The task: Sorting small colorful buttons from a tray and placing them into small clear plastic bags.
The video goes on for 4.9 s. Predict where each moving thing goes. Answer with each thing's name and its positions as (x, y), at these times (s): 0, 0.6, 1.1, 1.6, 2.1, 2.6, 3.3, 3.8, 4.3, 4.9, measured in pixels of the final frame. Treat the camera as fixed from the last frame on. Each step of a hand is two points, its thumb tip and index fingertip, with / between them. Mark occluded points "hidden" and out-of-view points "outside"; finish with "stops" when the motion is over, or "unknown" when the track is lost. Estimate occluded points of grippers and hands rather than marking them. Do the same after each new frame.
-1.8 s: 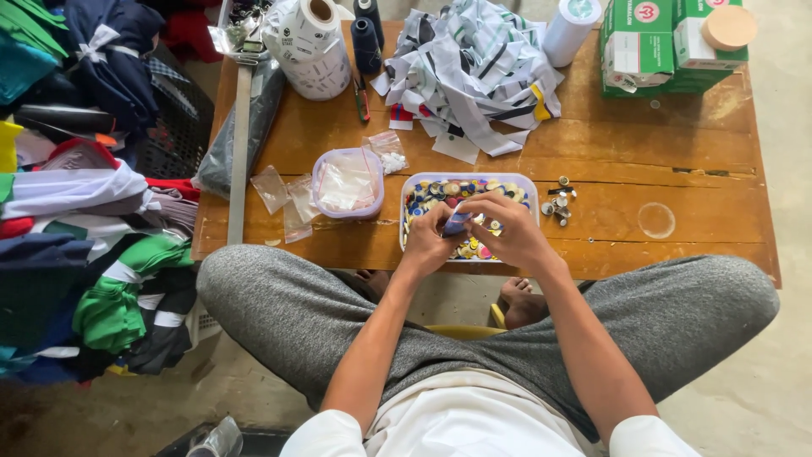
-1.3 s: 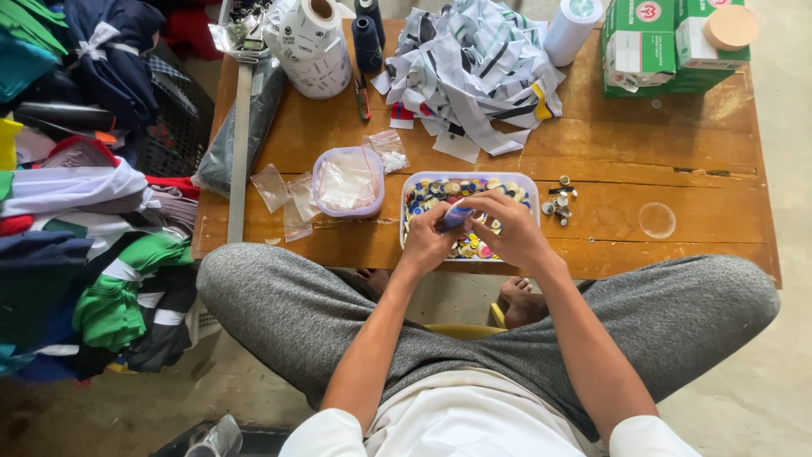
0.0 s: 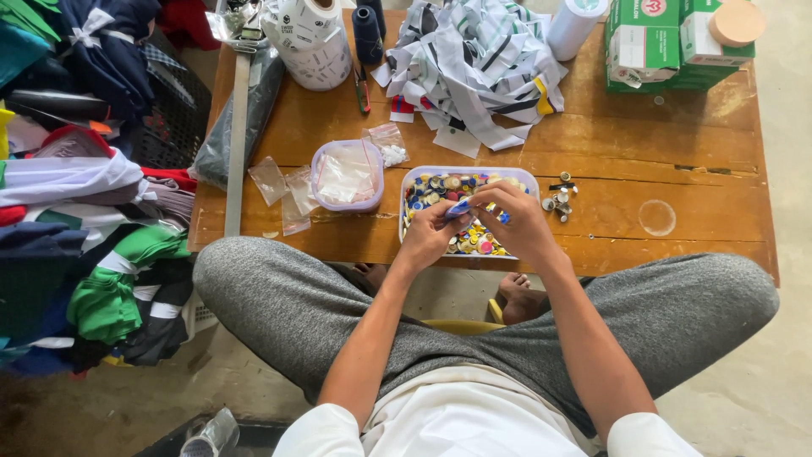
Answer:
small clear plastic bag of blue buttons: (458, 211) (449, 210) (424, 199) (428, 203) (433, 205) (436, 206) (441, 210) (448, 213) (452, 215) (435, 208)
left hand: (472, 219)/(472, 213) (476, 213)/(463, 201) (447, 194)/(429, 193) (450, 196)/(437, 194) (457, 201)/(445, 200) (461, 203)/(447, 202) (466, 208)/(449, 206) (473, 215)/(456, 211) (476, 217)/(463, 215) (455, 201)/(446, 211)
right hand: (475, 211)/(469, 203) (473, 202)/(468, 183) (465, 234)/(465, 209) (470, 200)/(463, 188) (482, 212)/(469, 189) (481, 197)/(472, 191) (485, 199)/(475, 184) (477, 194)/(465, 186) (468, 200)/(457, 193) (462, 221)/(457, 208)

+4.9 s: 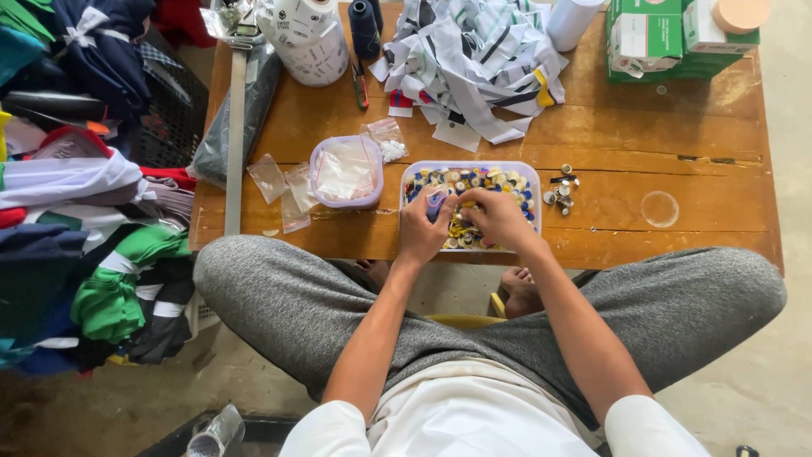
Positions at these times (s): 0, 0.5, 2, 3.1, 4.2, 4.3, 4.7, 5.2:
small clear plastic bag of blue buttons: (435, 203) (438, 204) (455, 215) (454, 208) stops
left hand: (455, 196)/(446, 206) (456, 195)/(448, 205) (478, 218)/(460, 217) (471, 218)/(467, 204) (478, 224)/(469, 200) (478, 225)/(470, 203) (475, 223)/(469, 210) (475, 218)/(466, 219)
right hand: (463, 215)/(457, 203) (481, 196)/(475, 177) (467, 208)/(455, 202) (466, 208)/(461, 199) (472, 203)/(464, 187) (470, 206)/(462, 190) (473, 204)/(466, 194) (469, 208)/(464, 196)

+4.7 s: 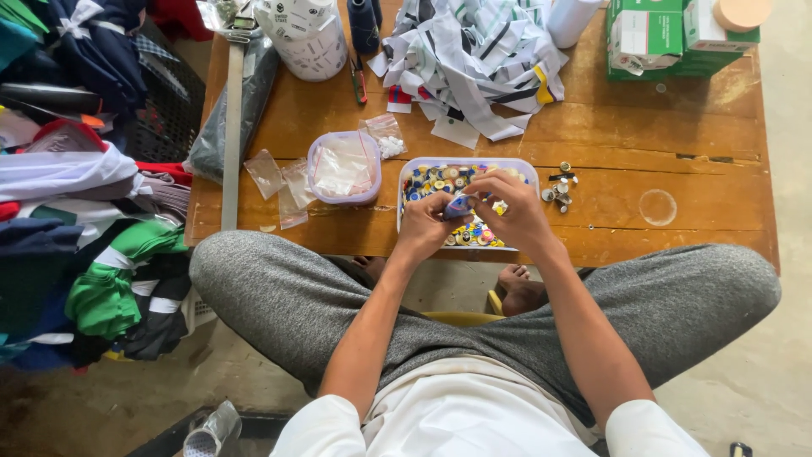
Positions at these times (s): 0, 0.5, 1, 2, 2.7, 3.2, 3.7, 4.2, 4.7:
small clear plastic bag of blue buttons: (457, 207) (456, 206) (452, 209) (441, 201) (442, 201) (450, 203) (449, 203) (458, 213) (453, 213)
left hand: (474, 220)/(467, 207) (474, 214)/(465, 216) (474, 215)/(472, 209) (466, 201)/(448, 200) (464, 197)/(452, 195) (476, 206)/(460, 199) (474, 203)/(460, 199) (480, 218)/(470, 204) (474, 211)/(470, 204)
right hand: (471, 201)/(465, 191) (468, 205)/(463, 193) (468, 206)/(459, 194) (466, 207)/(460, 195) (478, 191)/(477, 179) (481, 198)/(477, 188) (484, 195)/(477, 186) (469, 205)/(465, 194) (463, 213)/(460, 206)

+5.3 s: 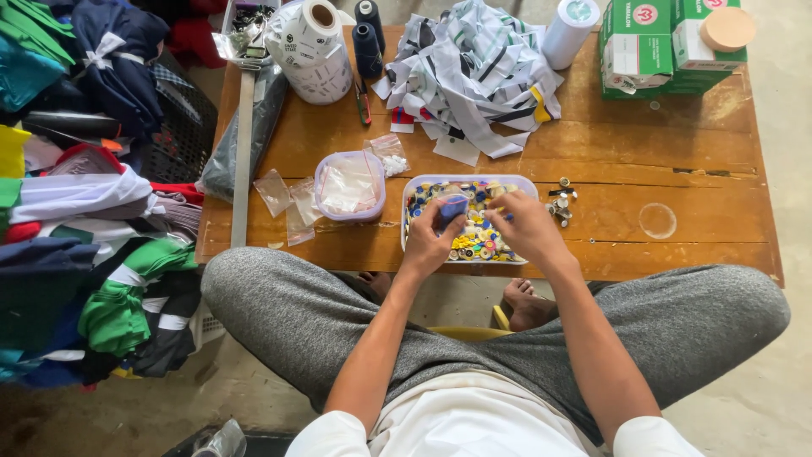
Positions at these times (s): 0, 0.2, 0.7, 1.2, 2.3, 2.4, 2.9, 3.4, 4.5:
small clear plastic bag of blue buttons: (450, 211) (445, 215) (444, 217) (448, 217) (461, 228) (459, 227) (459, 227) (462, 216) (452, 218)
left hand: (468, 218)/(460, 210) (474, 220)/(452, 206) (467, 216)/(453, 207) (471, 217)/(457, 206) (487, 229)/(476, 217) (484, 226)/(474, 217) (474, 231)/(470, 225) (482, 223)/(469, 217) (477, 218)/(459, 218)
right hand: (488, 216)/(488, 206) (474, 236)/(468, 217) (496, 220)/(483, 196) (490, 219)/(485, 202) (476, 223)/(462, 209) (475, 224)/(459, 205) (471, 235)/(464, 229) (490, 209)/(489, 191) (484, 205)/(483, 201)

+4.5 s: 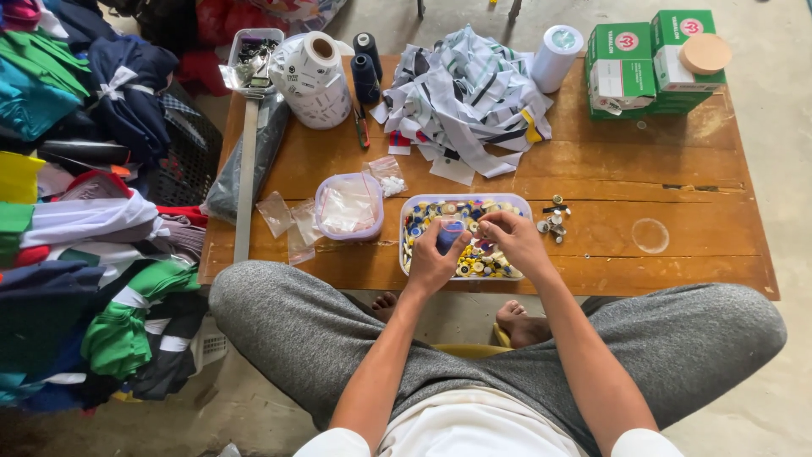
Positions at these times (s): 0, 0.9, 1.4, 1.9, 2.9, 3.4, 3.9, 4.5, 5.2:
left hand: (473, 236)/(456, 236) (474, 236)/(456, 238) (473, 234)/(462, 235) (488, 247)/(474, 240) (475, 253)/(465, 242) stops
right hand: (480, 223)/(479, 220) (480, 240)/(473, 230) (481, 237)/(472, 229) (469, 238)/(467, 226) (473, 238)/(467, 229) (473, 236)/(466, 226) stops

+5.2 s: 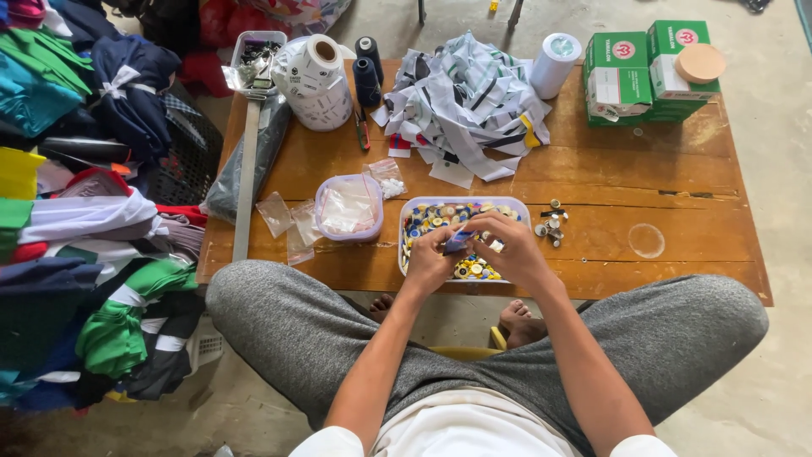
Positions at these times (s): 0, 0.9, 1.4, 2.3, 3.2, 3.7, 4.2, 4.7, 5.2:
small clear plastic bag of blue buttons: (457, 240) (454, 240) (454, 241) (441, 237) (439, 235) (441, 236) (447, 240) stops
left hand: (474, 251)/(466, 241) (473, 247)/(468, 244) (473, 248)/(474, 238) (465, 233)/(452, 234) (464, 229)/(447, 240) (469, 232)/(451, 240) (473, 240)/(458, 236) stops
right hand: (469, 242)/(460, 226) (469, 244)/(457, 224) (468, 243)/(458, 229) (471, 251)/(464, 239) (479, 227)/(474, 207) (478, 245)/(472, 224) (474, 223)/(478, 216) (493, 204)/(488, 205) (485, 227)/(482, 219)

